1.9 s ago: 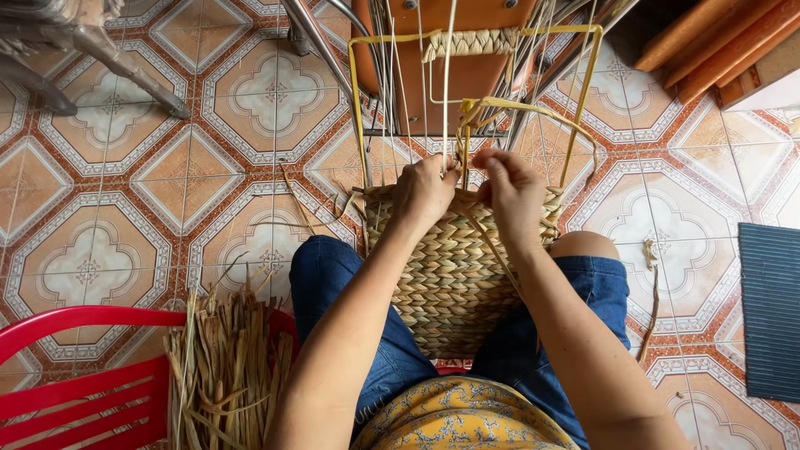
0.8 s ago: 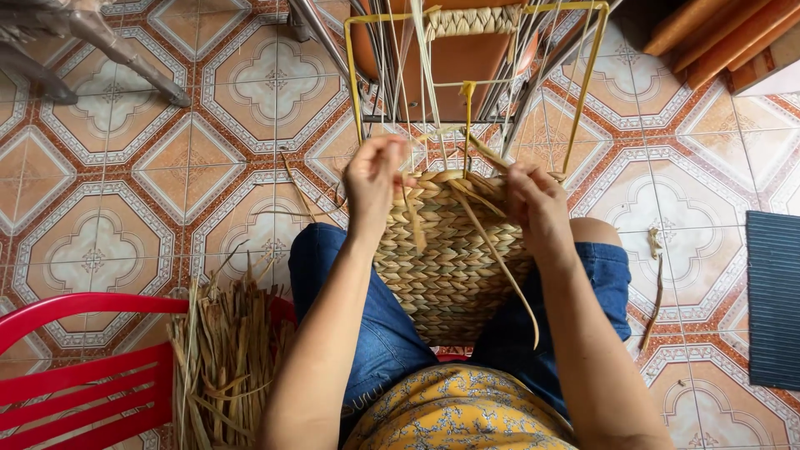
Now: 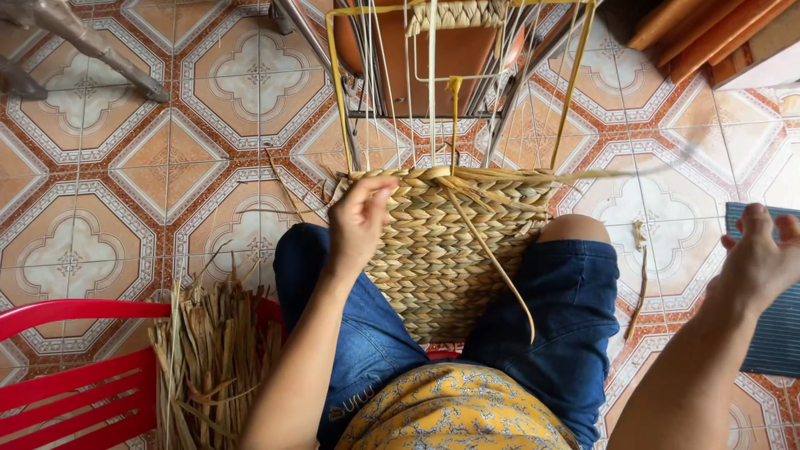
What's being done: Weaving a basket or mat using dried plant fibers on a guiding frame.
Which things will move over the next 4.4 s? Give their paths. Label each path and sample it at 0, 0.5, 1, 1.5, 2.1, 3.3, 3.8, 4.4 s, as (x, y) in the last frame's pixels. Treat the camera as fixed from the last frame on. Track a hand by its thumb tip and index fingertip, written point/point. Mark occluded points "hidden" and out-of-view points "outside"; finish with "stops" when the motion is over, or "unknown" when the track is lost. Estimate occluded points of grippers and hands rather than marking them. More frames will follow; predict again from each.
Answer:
left hand: (389, 191)/(395, 183) (437, 168)/(456, 168) (469, 168)/(470, 168) (461, 168)/(461, 162) (481, 173)/(486, 167) (477, 163)/(474, 171) (469, 163)/(473, 160) (478, 165)/(475, 166)
right hand: (768, 207)/outside (467, 209)/(488, 189) (490, 156)/(490, 149) (479, 145)/(473, 148) (500, 173)/(512, 155) (511, 178)/(505, 164) (549, 138)/(532, 147) (538, 172)/(523, 169)

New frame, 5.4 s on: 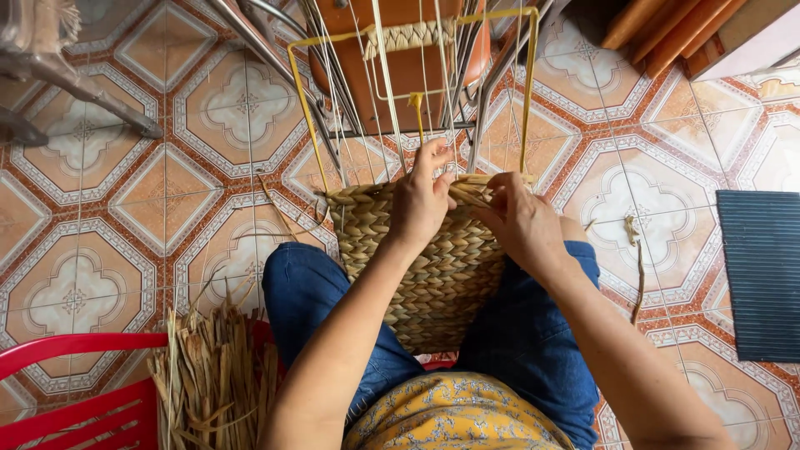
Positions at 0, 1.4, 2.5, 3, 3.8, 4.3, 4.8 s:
left hand: (453, 166)/(441, 139) (468, 164)/(473, 165) (494, 168)/(495, 169) (481, 165)/(479, 154) (488, 155)/(492, 161) (490, 151)/(484, 145) (497, 159)/(491, 166)
right hand: (473, 213)/(498, 186) (500, 160)/(488, 164) (530, 166)/(524, 159) (495, 147)/(492, 143) (528, 172)/(536, 172) (504, 195)/(522, 185) (528, 161)/(536, 154)

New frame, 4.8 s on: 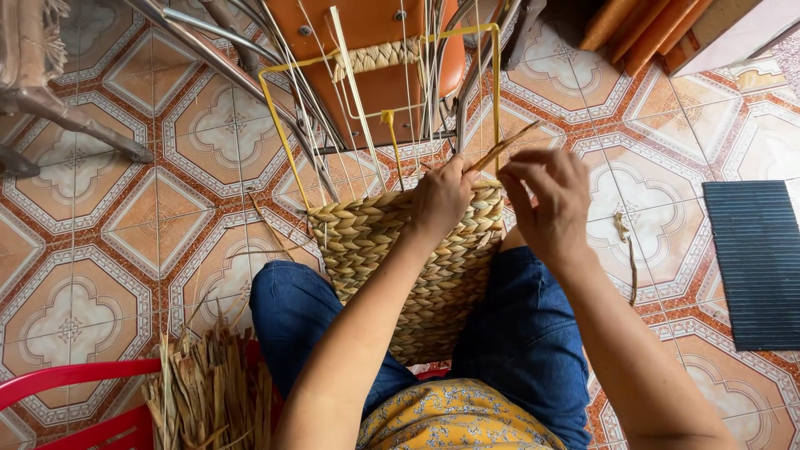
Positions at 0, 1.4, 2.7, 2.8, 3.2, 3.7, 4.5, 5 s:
long dried fiber strand: hidden hidden hidden (215, 398) (234, 320) (383, 296) (491, 166) (514, 171)
left hand: (474, 173)/(470, 181) (344, 205)/(344, 187) (226, 409)/(219, 405) (217, 409)/(212, 404) (234, 327)/(236, 314) (443, 235)/(443, 234) (480, 164)/(476, 164) (477, 163)/(473, 150)
right hand: (496, 178)/(502, 171) (502, 176)/(507, 171) (509, 168)/(509, 165) (509, 170)/(510, 167) (510, 178)/(509, 171) (488, 203)/(482, 199) (515, 164)/(512, 152) (479, 167)/(489, 161)

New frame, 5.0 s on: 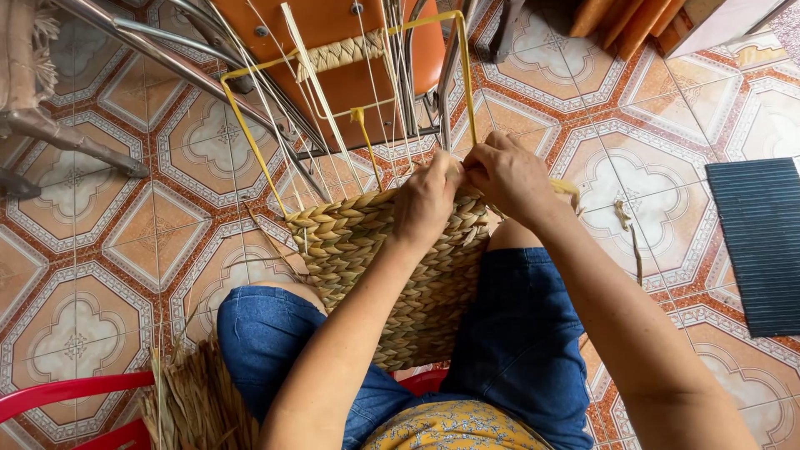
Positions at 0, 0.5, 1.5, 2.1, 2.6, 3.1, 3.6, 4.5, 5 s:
long dried fiber strand: (500, 179) (483, 178) (497, 179) (497, 174) (504, 155) (461, 123) (457, 140) (460, 159) (439, 150)
left hand: (462, 172)/(456, 159) (465, 163)/(462, 159) (468, 166)/(472, 167) (461, 158)/(457, 151) (487, 161)/(480, 157) (467, 146)/(474, 155) (467, 154)/(468, 158) (459, 144)/(445, 147) (458, 172)/(436, 163)
right hand: (464, 176)/(474, 169) (480, 205)/(486, 191) (481, 145)/(468, 141) (574, 121)/(565, 125) (517, 152)/(498, 124) (481, 199)/(475, 143) (480, 166)/(475, 157) (468, 167)/(461, 164) (463, 167)/(457, 160)

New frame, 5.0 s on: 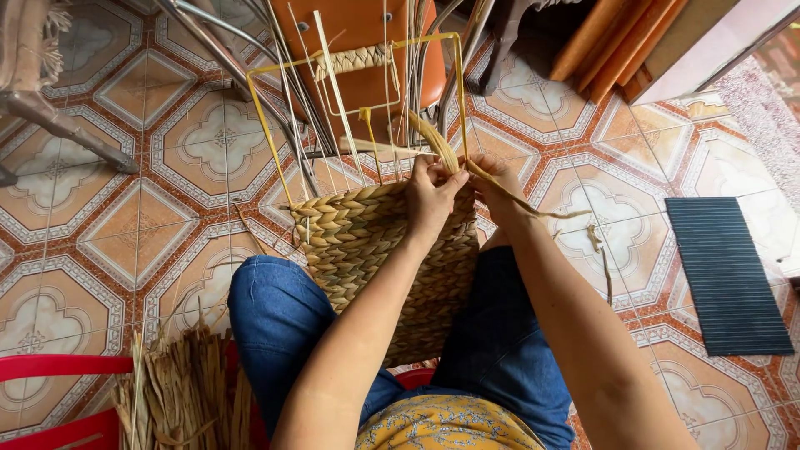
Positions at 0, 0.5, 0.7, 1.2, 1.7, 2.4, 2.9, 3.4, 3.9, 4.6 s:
woven basket panel on yellow wire frame: (385, 233) (384, 228) (389, 233) (395, 225) (402, 230) (402, 222) (403, 223) (405, 214) (398, 221) (399, 223)
long dried fiber strand: (445, 153) (449, 152) (412, 185) (426, 268) (419, 272) (408, 259) (406, 279) (387, 155) (384, 182) (330, 218)
left hand: (462, 172)/(442, 163) (472, 178)/(462, 172) (439, 199)/(439, 195) (399, 292)/(409, 297) (463, 172)/(469, 156) (437, 176)/(431, 176) (460, 176)/(457, 164) (418, 130)/(430, 145) (443, 160)/(449, 157) (417, 176)/(415, 173)
right hand: (465, 171)/(460, 165) (460, 161)/(454, 163) (470, 164)/(468, 170) (481, 161)/(475, 150) (478, 162)/(473, 155) (468, 160)/(467, 149) (499, 137)/(501, 129) (459, 157)/(459, 155) (460, 151)/(464, 152) (459, 166)/(448, 152)

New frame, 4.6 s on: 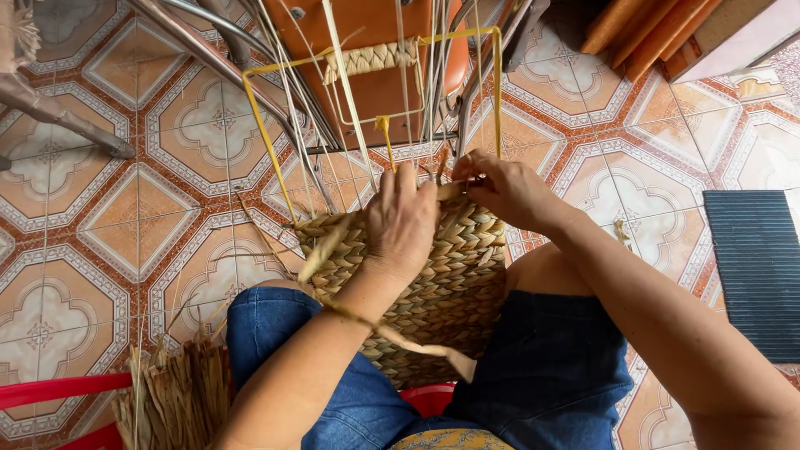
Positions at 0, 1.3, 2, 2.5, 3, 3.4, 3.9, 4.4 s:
woven basket panel on yellow wire frame: (402, 250) (404, 244) (414, 246) (407, 255) (409, 260) (405, 264) (405, 280) (409, 269)
long dried fiber strand: (328, 244) (385, 212) (405, 226) (399, 248) (399, 251) (393, 250) (396, 247) (397, 215)
dark purple support block: hidden hidden hidden (398, 228) (404, 228) (379, 232) stops
left hand: (422, 196)/(420, 194) (389, 241)/(392, 236) (291, 183)/(299, 170) (288, 204)/(297, 198) (282, 206)/(292, 202) (281, 204)/(290, 200) (275, 199)/(285, 190) (238, 161)/(249, 136)
right hand: (469, 187)/(457, 171) (489, 149)/(481, 147) (480, 185)/(488, 179) (453, 175)/(456, 175) (473, 154)/(467, 159) (516, 143)/(496, 147) (524, 198)/(509, 198) (555, 140)/(534, 151)

